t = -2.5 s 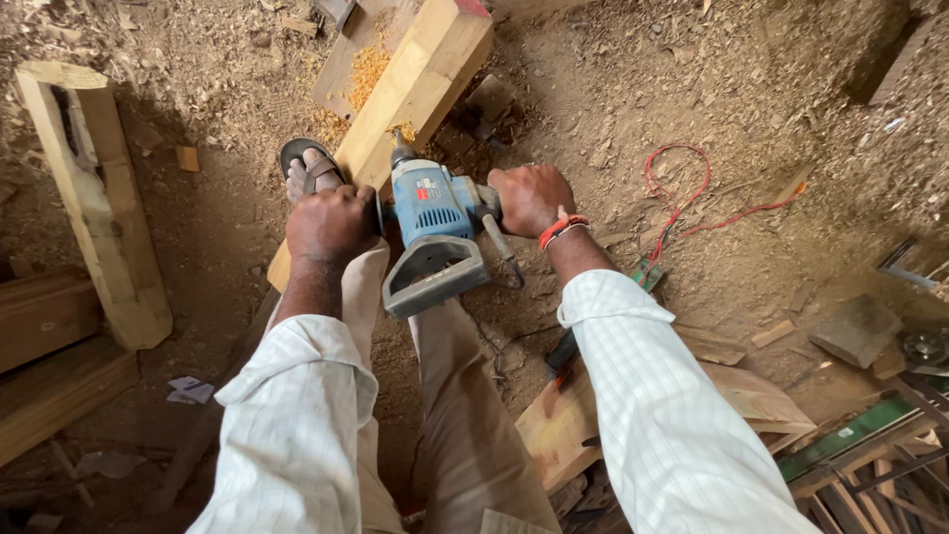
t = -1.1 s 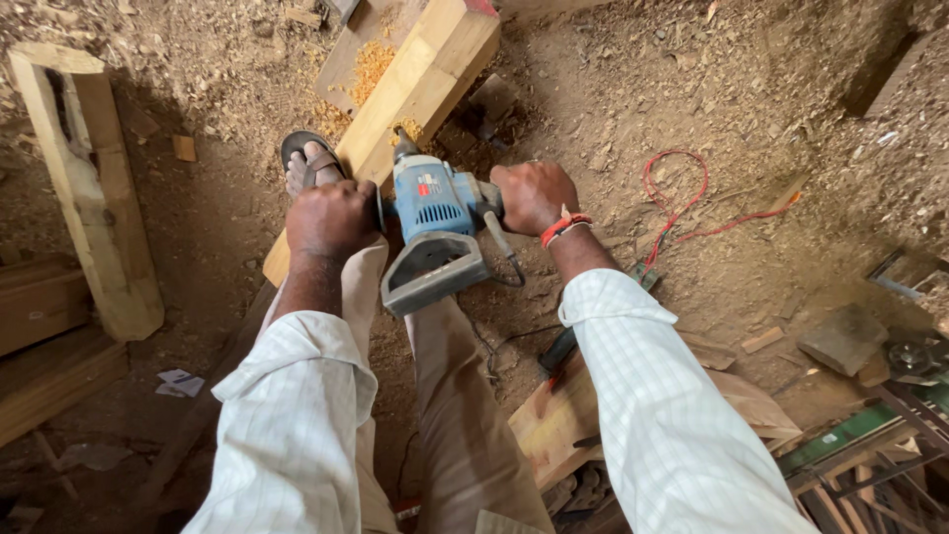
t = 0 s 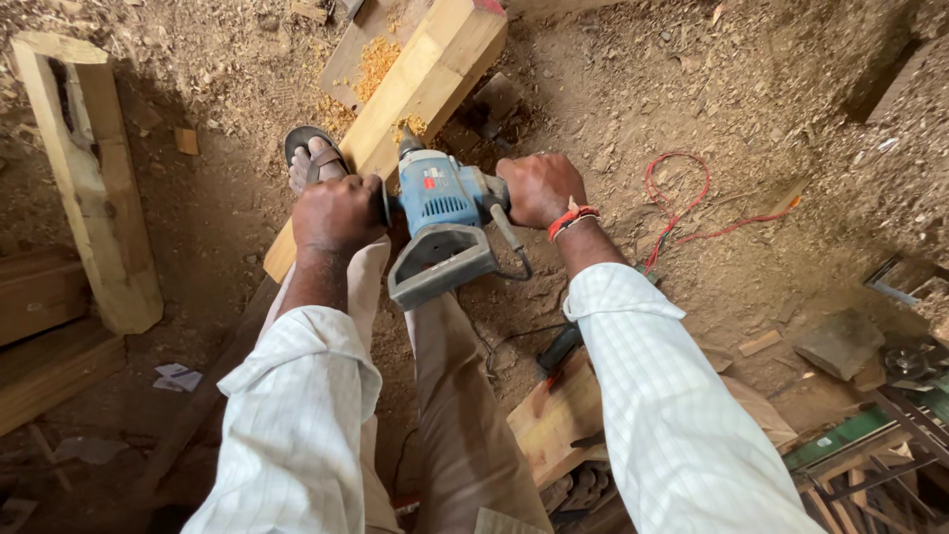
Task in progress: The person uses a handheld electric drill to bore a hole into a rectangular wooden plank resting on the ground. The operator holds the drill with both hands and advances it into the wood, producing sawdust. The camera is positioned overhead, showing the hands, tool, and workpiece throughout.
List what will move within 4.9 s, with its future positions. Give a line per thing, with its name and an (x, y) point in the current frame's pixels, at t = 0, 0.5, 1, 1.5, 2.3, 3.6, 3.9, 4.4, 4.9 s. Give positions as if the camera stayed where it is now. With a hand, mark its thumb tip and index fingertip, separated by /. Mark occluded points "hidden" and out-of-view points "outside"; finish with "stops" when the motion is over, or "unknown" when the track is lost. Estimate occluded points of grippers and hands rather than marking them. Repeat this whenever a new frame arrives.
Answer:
blue electric drill: (437, 202) (437, 204) (435, 204) (437, 206) (437, 204) (448, 228) (468, 266) (448, 235) (440, 233)
left hand: (380, 208)/(369, 193) (383, 205)/(361, 200) (374, 215)/(362, 198) (383, 209)/(360, 202) (375, 207)/(362, 201) (382, 227)/(357, 238) (401, 252)/(382, 260) (388, 236)/(374, 237) (379, 238)/(364, 238)
right hand: (504, 197)/(512, 186) (502, 203)/(514, 192) (499, 200)/(511, 188) (499, 206)/(513, 196) (501, 200)/(511, 191) (509, 226)/(514, 218) (529, 262)/(520, 249) (502, 231)/(508, 220) (501, 226)/(501, 215)

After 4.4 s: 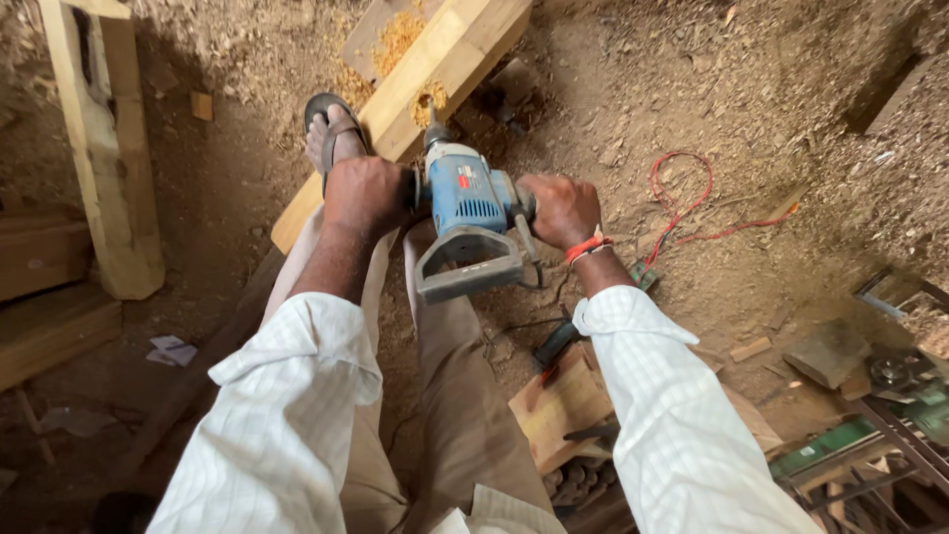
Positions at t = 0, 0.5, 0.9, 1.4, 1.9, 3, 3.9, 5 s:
blue electric drill: (464, 200) (457, 198) (449, 182) (453, 162) (451, 176) (449, 175) (447, 170) (452, 180)
left hand: (406, 197)/(392, 198) (397, 199)/(382, 198) (392, 183)/(379, 182) (388, 170)/(379, 152) (385, 166)/(378, 160) (385, 173)/(382, 159) (394, 178)/(378, 158) (392, 170)/(384, 163)
right hand: (517, 201)/(524, 190) (517, 195)/(518, 183) (511, 185)/(518, 178) (511, 164)/(525, 156) (512, 178)/(524, 171) (508, 172)/(521, 166) (510, 173)/(523, 163) (507, 186)/(523, 174)

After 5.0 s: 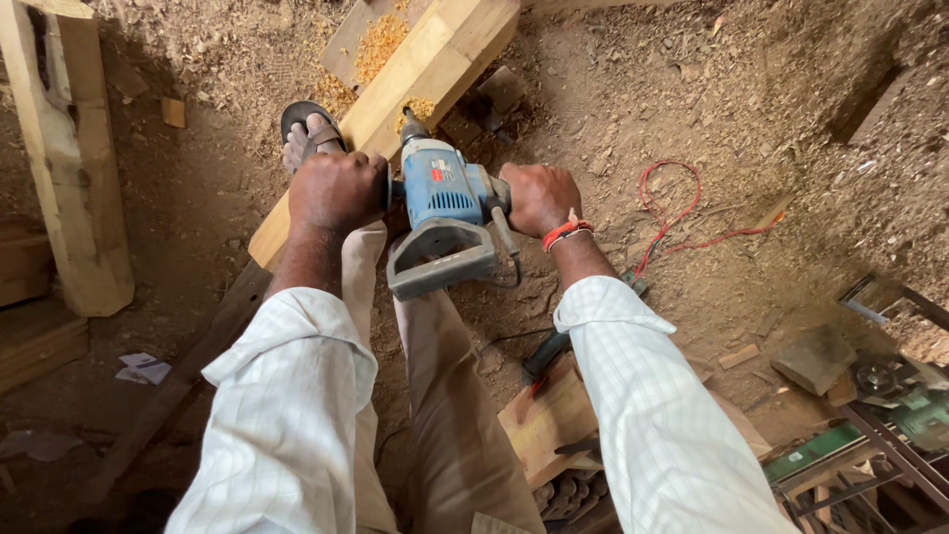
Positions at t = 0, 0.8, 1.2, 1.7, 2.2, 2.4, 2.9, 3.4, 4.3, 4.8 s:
right hand: (498, 201)/(515, 189) (499, 193)/(515, 184) (497, 189)/(517, 185) (498, 194)/(515, 182) (500, 180)/(516, 176) (504, 187)/(516, 178) (500, 190)/(517, 179) (498, 190)/(514, 181) (502, 188)/(516, 180) (506, 184)/(518, 178)

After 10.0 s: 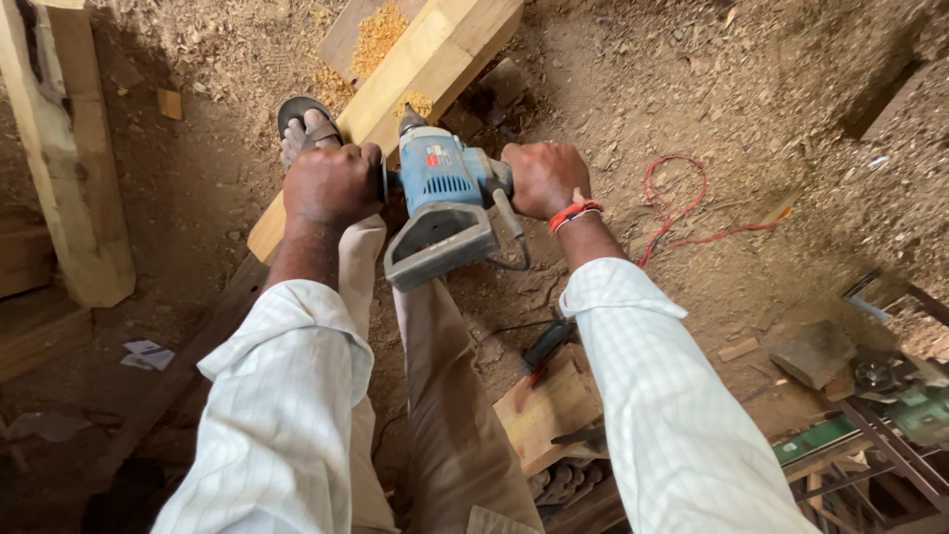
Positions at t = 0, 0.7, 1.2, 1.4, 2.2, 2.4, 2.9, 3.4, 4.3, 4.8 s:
blue electric drill: (437, 179) (439, 187) (438, 184) (441, 183) (442, 187) (442, 186) (440, 184) (432, 178) (436, 174) (420, 160)
left hand: (378, 174)/(362, 170) (369, 174)/(361, 171) (371, 174)/(361, 166) (375, 170)/(361, 167) (369, 172)/(362, 167) (368, 171)/(359, 168) (369, 167)/(361, 163) (375, 180)/(358, 178) (361, 162)/(370, 160) (360, 162)/(365, 159)
right hand: (499, 178)/(515, 169) (496, 187)/(513, 177) (500, 187)/(515, 175) (500, 186)/(516, 177) (499, 191)/(511, 183) (501, 191)/(511, 181) (498, 191)/(511, 178) (495, 184)/(509, 173) (520, 170)/(516, 155) (500, 152)/(490, 138)

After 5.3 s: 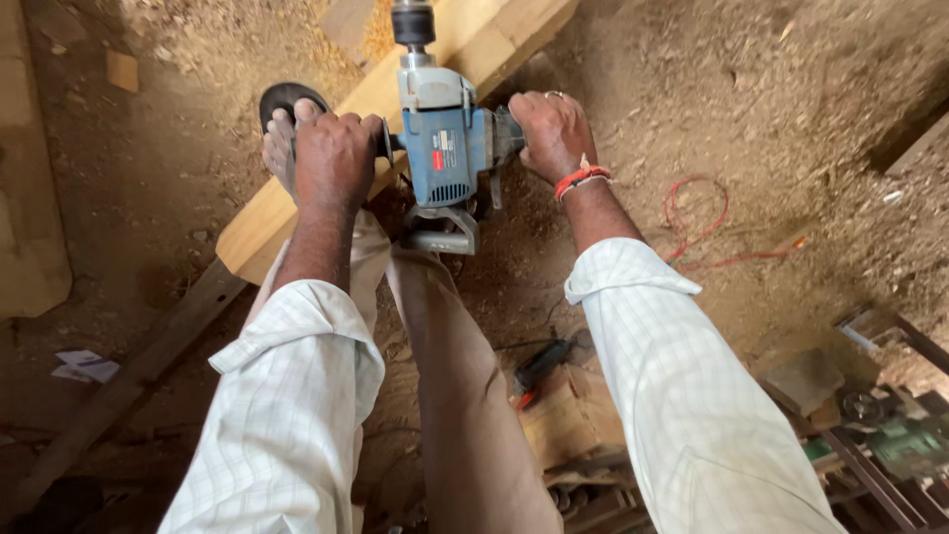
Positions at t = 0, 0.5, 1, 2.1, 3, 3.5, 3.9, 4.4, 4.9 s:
blue electric drill: (439, 139) (426, 140) (432, 161) (428, 137) (489, 338) (450, 184) (444, 149) (430, 149) (437, 157)
left hand: (360, 137)/(362, 138) (350, 136)/(352, 136) (352, 163)/(358, 157) (344, 127)/(347, 125) (415, 322)/(414, 316) (369, 191)/(372, 189) (369, 158)/(374, 153) (353, 154)/(360, 146) (356, 159)/(364, 152)
right hand: (532, 136)/(526, 121) (519, 139)/(511, 122) (520, 154)/(514, 138) (523, 127)/(510, 113) (569, 336)/(563, 317) (547, 140)/(531, 141) (527, 104)/(517, 105) (515, 120)/(508, 121) (523, 129)/(513, 130)

